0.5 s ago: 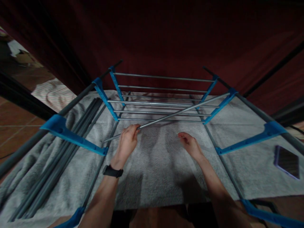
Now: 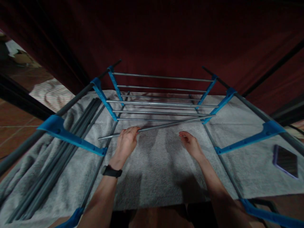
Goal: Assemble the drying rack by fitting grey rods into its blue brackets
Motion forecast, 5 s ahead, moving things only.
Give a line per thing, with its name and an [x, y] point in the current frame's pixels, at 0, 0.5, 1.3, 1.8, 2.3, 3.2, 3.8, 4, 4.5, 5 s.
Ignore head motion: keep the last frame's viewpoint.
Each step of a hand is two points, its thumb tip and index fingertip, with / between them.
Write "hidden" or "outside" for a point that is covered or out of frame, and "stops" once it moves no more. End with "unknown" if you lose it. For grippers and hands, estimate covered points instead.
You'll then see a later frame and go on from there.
grey metal rod: [153, 128] [158, 131] [162, 134] [166, 135] [171, 135] stops
left hand: [135, 133]/[141, 130] [137, 135]/[143, 132] [140, 139]/[147, 137] [141, 141]/[146, 140] [140, 142]/[143, 141] [135, 139]/[137, 138] [134, 140]/[136, 139] [134, 140]/[136, 139] [135, 140]/[137, 139] [137, 140]/[138, 139]
right hand: [181, 137]/[179, 135] [184, 133]/[184, 132] [192, 131]/[194, 133] [195, 131]/[196, 133] [200, 132]/[201, 135] [201, 134]/[201, 134] [201, 134]/[202, 133] [201, 134]/[202, 134] [200, 134]/[202, 134] [198, 135]/[200, 134]

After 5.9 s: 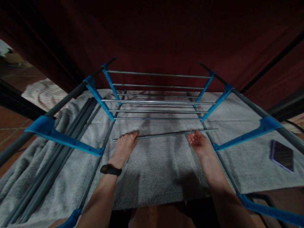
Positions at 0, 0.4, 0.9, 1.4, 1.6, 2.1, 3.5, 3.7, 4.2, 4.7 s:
grey metal rod: [166, 134] [166, 134] [166, 134] [161, 135] [160, 135] [158, 135] [156, 135] [156, 136] [159, 139] [159, 141]
left hand: [135, 140]/[137, 140] [135, 140]/[137, 139] [135, 140]/[138, 139] [142, 140]/[144, 140] [142, 140]/[145, 139] [141, 138]/[143, 137] [139, 137]/[144, 137] [141, 139]/[145, 138] [143, 141]/[147, 141] [144, 145]/[147, 143]
right hand: [194, 132]/[196, 131] [194, 132]/[196, 131] [194, 133]/[195, 131] [190, 133]/[191, 131] [189, 133]/[190, 131] [197, 132]/[199, 130] [198, 133]/[200, 130] [198, 134]/[200, 131] [201, 136]/[203, 134] [201, 138]/[203, 136]

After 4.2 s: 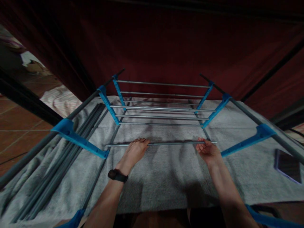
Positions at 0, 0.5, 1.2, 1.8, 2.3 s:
grey metal rod: [161, 144] [161, 146] [160, 138] stops
left hand: [146, 145]/[150, 145] [147, 149]/[150, 148] [146, 141]/[148, 139] [148, 139]/[150, 136] [147, 141]/[154, 137]
right hand: [203, 142]/[204, 140] [202, 144]/[204, 142] [199, 134]/[199, 134] [202, 129]/[203, 130] [199, 131]/[200, 132]

